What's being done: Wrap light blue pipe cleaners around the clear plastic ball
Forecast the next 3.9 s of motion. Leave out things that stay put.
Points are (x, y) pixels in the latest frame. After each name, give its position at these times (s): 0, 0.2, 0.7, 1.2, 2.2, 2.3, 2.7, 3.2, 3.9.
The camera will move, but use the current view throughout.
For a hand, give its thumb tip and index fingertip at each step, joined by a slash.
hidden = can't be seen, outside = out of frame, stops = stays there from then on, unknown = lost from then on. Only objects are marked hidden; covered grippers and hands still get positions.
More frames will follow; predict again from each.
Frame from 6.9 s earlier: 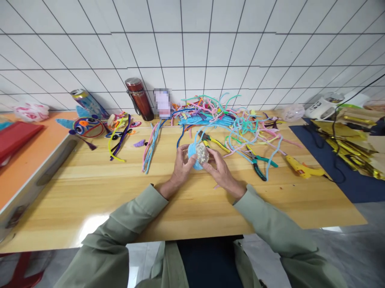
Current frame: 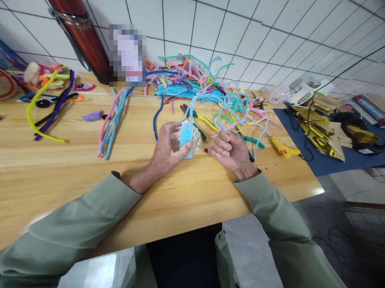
right hand: (224, 131)/(230, 143) (224, 131)/(228, 140) (229, 139)/(227, 136) (232, 133)/(226, 131) (224, 137)/(227, 132) (223, 134)/(226, 131) (227, 136)/(230, 131) (223, 130)/(225, 129) (227, 134)/(227, 130)

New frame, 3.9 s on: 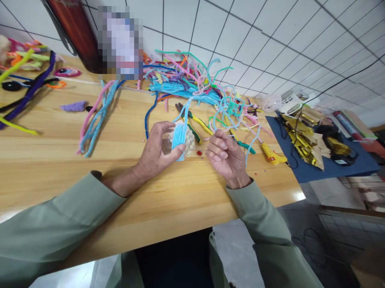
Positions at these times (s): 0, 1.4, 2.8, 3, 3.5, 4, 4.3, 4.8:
clear plastic ball wrapped with light blue pipe cleaners: (180, 142) (182, 144) (184, 147) stops
left hand: (182, 146)/(175, 127) (188, 154)/(185, 131) (187, 159)/(187, 133) (186, 159)/(186, 133) (188, 161)/(187, 132) (188, 158)/(187, 134) stops
right hand: (221, 139)/(221, 134) (194, 146)/(190, 131) (189, 147)/(189, 137) (192, 147)/(189, 138) (192, 146)/(190, 138) (191, 149)/(189, 140) (189, 150)/(189, 141) (195, 147)/(189, 139)

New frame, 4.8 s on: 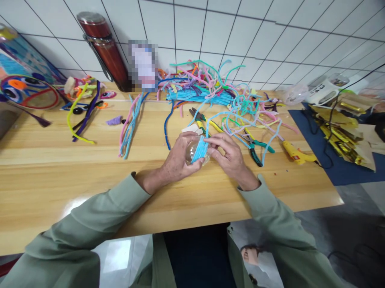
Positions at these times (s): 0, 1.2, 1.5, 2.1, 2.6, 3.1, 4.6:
clear plastic ball wrapped with light blue pipe cleaners: (198, 150) (197, 150) (197, 149) (192, 144) (196, 148) stops
left hand: (202, 159)/(200, 140) (203, 158)/(200, 140) (203, 157)/(202, 140) (199, 151)/(192, 129) (201, 156)/(200, 137) stops
right hand: (207, 149)/(201, 142) (204, 148)/(207, 148) (202, 148)/(207, 148) (199, 144)/(195, 131) (205, 148)/(196, 137) (203, 144)/(201, 140) (205, 143)/(204, 133)

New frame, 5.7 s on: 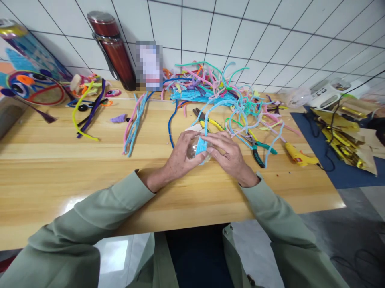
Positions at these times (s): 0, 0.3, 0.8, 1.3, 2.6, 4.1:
clear plastic ball wrapped with light blue pipe cleaners: (199, 146) (199, 147) (200, 147) (210, 160) (199, 152) (199, 151)
yellow hot glue gun: (300, 156) (300, 156) (300, 156) (300, 156) (341, 148) (227, 153)
left hand: (205, 153)/(202, 135) (207, 155)/(202, 135) (207, 157)/(204, 135) (208, 162)/(212, 144) (193, 152)/(194, 137) (195, 152)/(195, 136)
right hand: (207, 149)/(199, 139) (206, 148)/(200, 137) (209, 147)/(200, 134) (227, 144)/(215, 124) (311, 159)/(318, 146) (222, 158)/(221, 157)

